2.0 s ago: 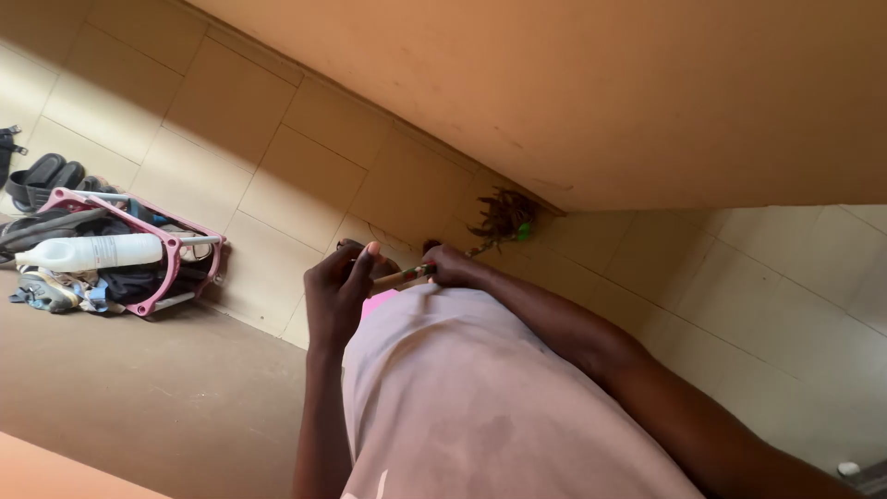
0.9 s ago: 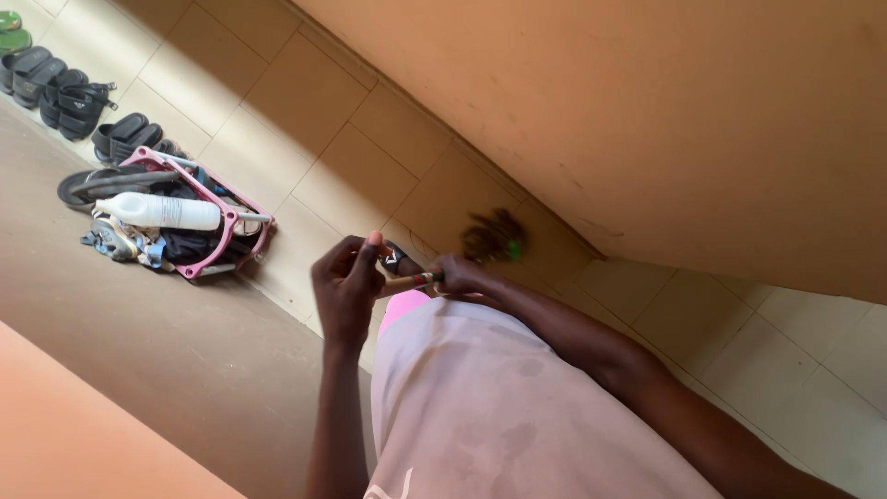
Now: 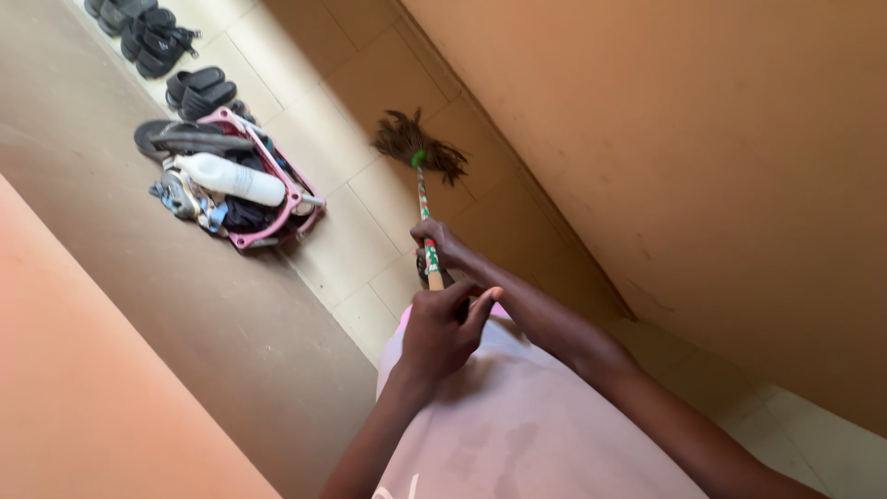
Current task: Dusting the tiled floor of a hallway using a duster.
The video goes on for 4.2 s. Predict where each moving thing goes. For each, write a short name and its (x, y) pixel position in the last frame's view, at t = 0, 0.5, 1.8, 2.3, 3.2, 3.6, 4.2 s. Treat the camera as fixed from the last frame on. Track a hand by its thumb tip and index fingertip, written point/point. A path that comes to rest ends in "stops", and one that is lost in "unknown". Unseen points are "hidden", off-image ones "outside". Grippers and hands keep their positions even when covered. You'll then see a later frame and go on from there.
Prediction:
string mop duster with patterned handle: (423, 198) (457, 258) (413, 179) (470, 127) (463, 212) (495, 205) (466, 405)
left hand: (497, 294)/(485, 300) (377, 231)/(379, 247) (343, 182)/(359, 178) (481, 182)/(484, 188) (482, 252)/(497, 258) (490, 314)/(502, 311) (551, 426)/(552, 432)
right hand: (414, 252)/(428, 241) (428, 288)/(432, 287) (420, 244)/(382, 244) (477, 196)/(475, 190) (478, 263)/(471, 258) (506, 253)/(502, 251) (510, 390)/(502, 379)

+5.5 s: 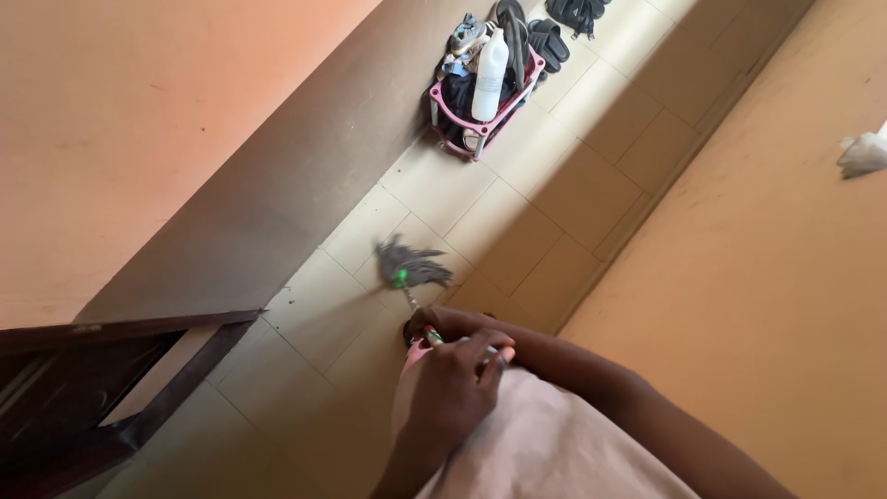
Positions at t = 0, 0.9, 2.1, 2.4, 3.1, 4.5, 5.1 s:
string mop duster with patterned handle: (410, 298) (487, 285) (344, 298) (352, 289) (228, 300) (315, 160) (318, 113)
left hand: (504, 353)/(501, 347) (396, 346)/(406, 337) (195, 341)/(212, 348) (215, 355)/(232, 355) (207, 371)/(208, 370) (305, 156)/(314, 160) (254, 112)/(261, 121)
right hand: (430, 352)/(429, 345) (453, 324)/(457, 321) (357, 330)/(356, 330) (354, 332)/(354, 327) (285, 353)/(282, 345) (332, 236)/(336, 226) (310, 199)/(312, 194)

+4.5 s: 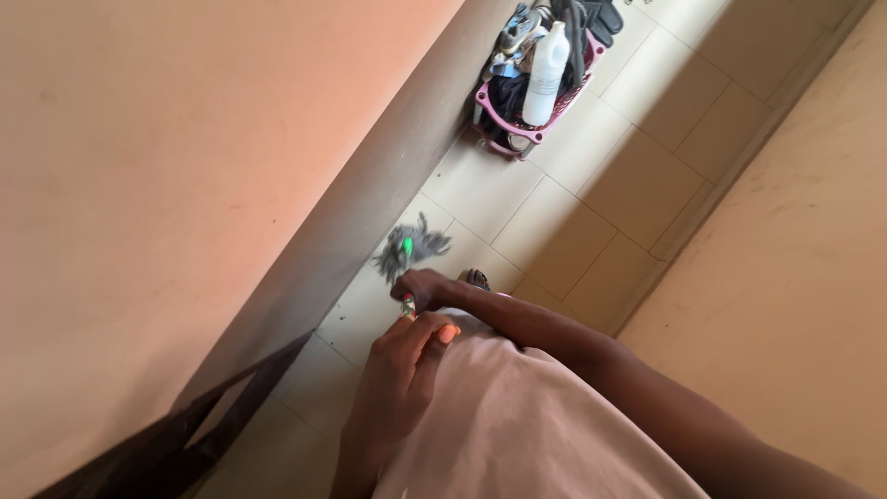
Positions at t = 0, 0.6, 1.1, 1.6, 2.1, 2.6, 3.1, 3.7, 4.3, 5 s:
string mop duster with patterned handle: (407, 263) (401, 202) (364, 192) (389, 186) (432, 209) (496, 187) (521, 246) (563, 216) (550, 241) (560, 193)
left hand: (444, 333)/(449, 330) (372, 270)/(376, 273) (338, 237)/(344, 234) (331, 230)/(340, 229) (389, 165)/(400, 171) (472, 245)/(471, 250) (511, 195)/(511, 209) (542, 287)/(528, 285) (588, 241)/(572, 242) (534, 268)/(518, 268)
right hand: (413, 311)/(416, 299) (384, 270)/(386, 264) (365, 237)/(375, 233) (373, 238)/(386, 231) (392, 236)/(388, 228) (451, 240)/(459, 234) (450, 268)/(450, 261) (493, 252)/(503, 247) (472, 265)/(465, 252) (487, 231)/(504, 228)

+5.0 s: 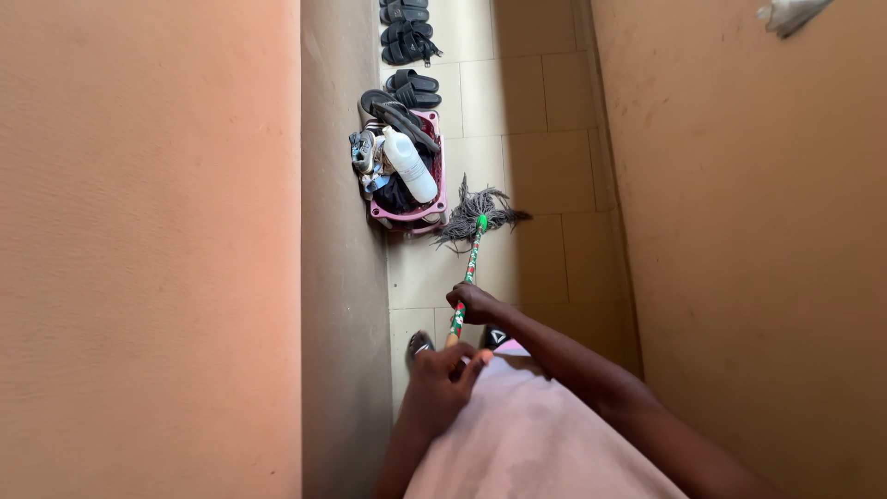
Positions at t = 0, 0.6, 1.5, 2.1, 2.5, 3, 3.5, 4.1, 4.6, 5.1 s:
string mop duster with patterned handle: (473, 261) (433, 320) (490, 269) (536, 248) (558, 247) (581, 265) (574, 145) (591, 200) (602, 105) (681, 119)
left hand: (486, 356)/(477, 362) (370, 298)/(376, 309) (454, 306)/(457, 312) (566, 327)/(550, 323) (548, 263)/(540, 271) (567, 160)/(557, 176) (577, 128)/(562, 142) (588, 91)/(574, 112) (637, 86)/(623, 98) (746, 24)/(728, 48)
right hand: (452, 319)/(462, 306) (400, 339)/(398, 320) (449, 314)/(454, 302) (497, 284)/(505, 283) (498, 279)/(501, 266) (515, 264)/(518, 263) (514, 194)/(525, 192) (538, 219)/(541, 219) (545, 157)/(549, 160) (604, 169)/(595, 159)

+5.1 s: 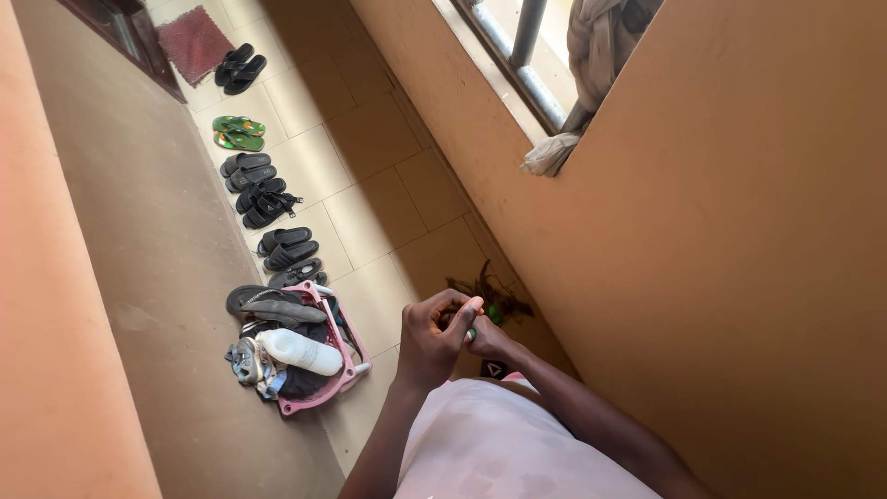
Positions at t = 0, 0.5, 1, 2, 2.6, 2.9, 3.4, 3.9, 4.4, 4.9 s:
string mop duster with patterned handle: (491, 313) (536, 297) (503, 266) (410, 188) (375, 168) (396, 136) (408, 96) (424, 76) (427, 79) (421, 85)
left hand: (476, 301)/(476, 312) (544, 292)/(533, 298) (510, 265)/(509, 272) (446, 194)/(442, 205) (334, 133)/(340, 144) (357, 70)/(361, 88) (378, 26)/(387, 46) outside/(400, 9) outside/(389, 12) (358, 13)/(376, 37)
right hand: (461, 337)/(449, 330) (478, 310)/(472, 313) (465, 302)/(459, 295) (408, 217)/(414, 223) (355, 249)/(353, 244) (368, 208)/(371, 209) (397, 169)/(397, 169) (405, 149)/(394, 147) (398, 149)/(394, 151) (397, 149)/(393, 150)

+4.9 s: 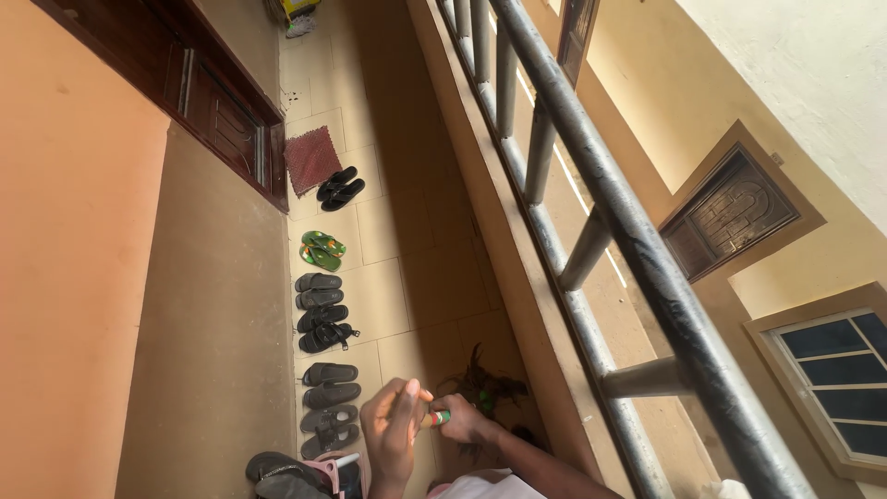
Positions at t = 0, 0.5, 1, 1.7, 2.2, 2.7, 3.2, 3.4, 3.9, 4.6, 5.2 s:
string mop duster with patterned handle: (478, 399) (425, 426) (371, 442) (384, 449) (396, 462) outside (398, 453) (375, 468) outside (339, 442) outside
left hand: (409, 384)/(426, 404) (330, 482)/(367, 478) outside outside outside outside outside outside outside outside outside
right hand: (441, 424)/(438, 420) (407, 454)/(402, 440) (395, 480)/(395, 470) (414, 465)/(410, 442) (413, 487)/(414, 478) outside (417, 482)/(417, 472) outside/(391, 488) outside (367, 483)/(371, 468) outside

